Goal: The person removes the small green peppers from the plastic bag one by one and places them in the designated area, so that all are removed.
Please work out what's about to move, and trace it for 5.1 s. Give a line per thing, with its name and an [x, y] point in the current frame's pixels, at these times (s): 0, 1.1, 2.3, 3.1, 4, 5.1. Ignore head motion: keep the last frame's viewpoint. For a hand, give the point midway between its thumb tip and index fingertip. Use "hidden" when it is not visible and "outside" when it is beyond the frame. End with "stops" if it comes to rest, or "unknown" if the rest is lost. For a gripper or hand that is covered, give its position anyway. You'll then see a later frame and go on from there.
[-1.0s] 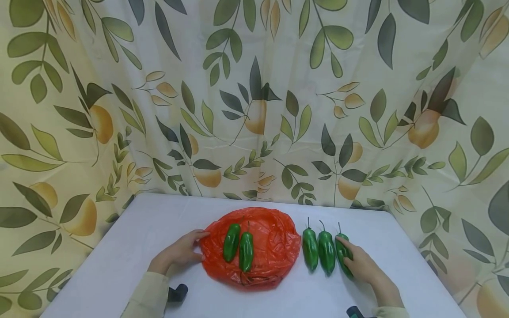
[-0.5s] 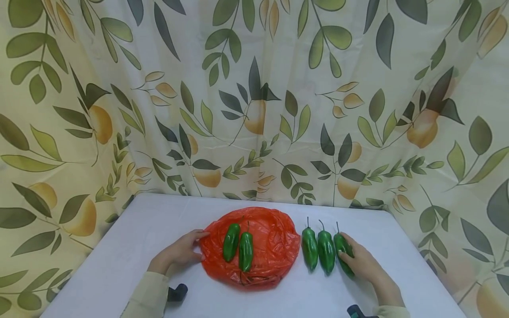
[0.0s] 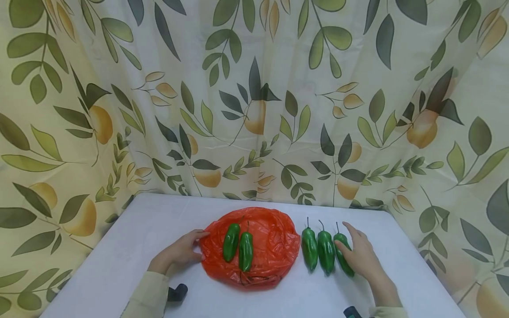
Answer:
small green pepper: [246, 252] [246, 252] [246, 252] [247, 250] [256, 255] [281, 232]
right hand: [349, 231] [293, 240] [251, 268] [254, 267] [277, 255] [295, 231]

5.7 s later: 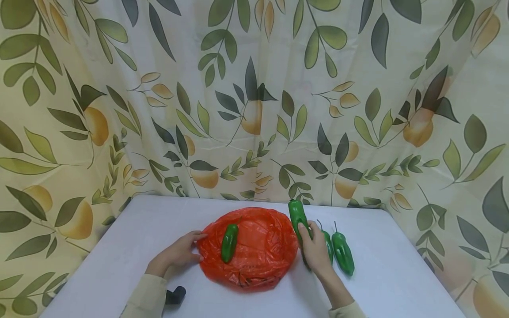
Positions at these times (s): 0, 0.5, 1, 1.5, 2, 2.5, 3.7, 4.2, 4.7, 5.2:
small green pepper: [299, 221] [314, 218] [313, 220] [324, 221] [328, 227] [339, 228] [360, 241] [361, 251] stops
right hand: [307, 223] [324, 210] [326, 213] [332, 215] [334, 223] [344, 224] [364, 234] [365, 242] [365, 244] [363, 245]

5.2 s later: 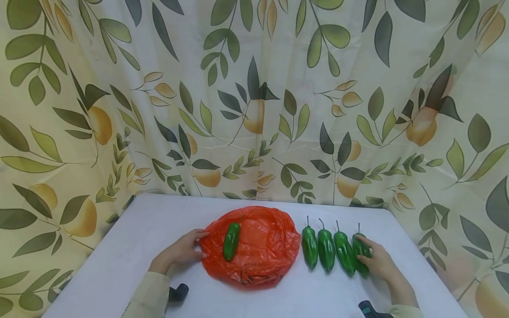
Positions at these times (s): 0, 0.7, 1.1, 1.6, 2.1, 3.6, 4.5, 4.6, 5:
right hand: [365, 244] [365, 240] [367, 229] [349, 226] [326, 230] [274, 248] [245, 245] [243, 245] [238, 244]

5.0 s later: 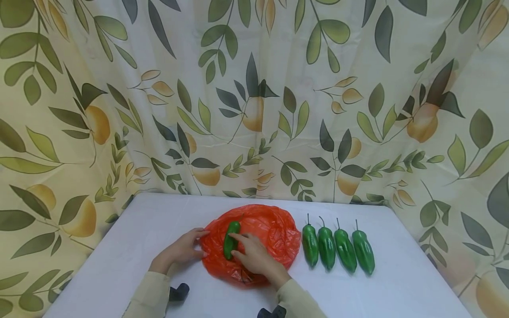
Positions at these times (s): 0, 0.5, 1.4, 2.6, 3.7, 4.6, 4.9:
small green pepper: [231, 240] [231, 240] [239, 234] [265, 235] [305, 221] [330, 218] [336, 219]
right hand: [238, 243] [234, 247] [245, 238] [270, 234] [309, 219] [334, 216] [340, 219]

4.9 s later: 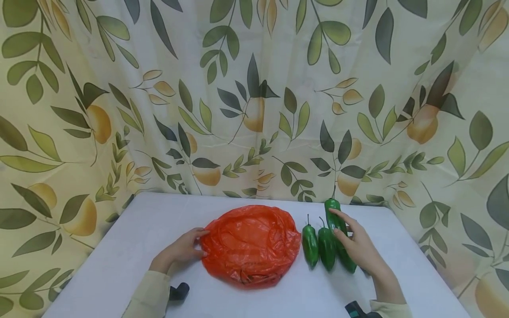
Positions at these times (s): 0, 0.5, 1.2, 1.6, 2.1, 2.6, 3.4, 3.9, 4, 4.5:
small green pepper: [336, 220] [348, 224] [358, 230] [368, 231] [380, 240] [383, 248] stops
right hand: [340, 219] [351, 224] [367, 229] [377, 229] [388, 234] [390, 242] [389, 247] [389, 245] [389, 244] [393, 237]

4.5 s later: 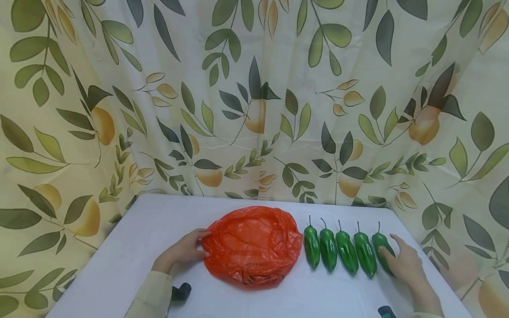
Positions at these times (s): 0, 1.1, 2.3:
right hand: [395, 238] [379, 232] unknown

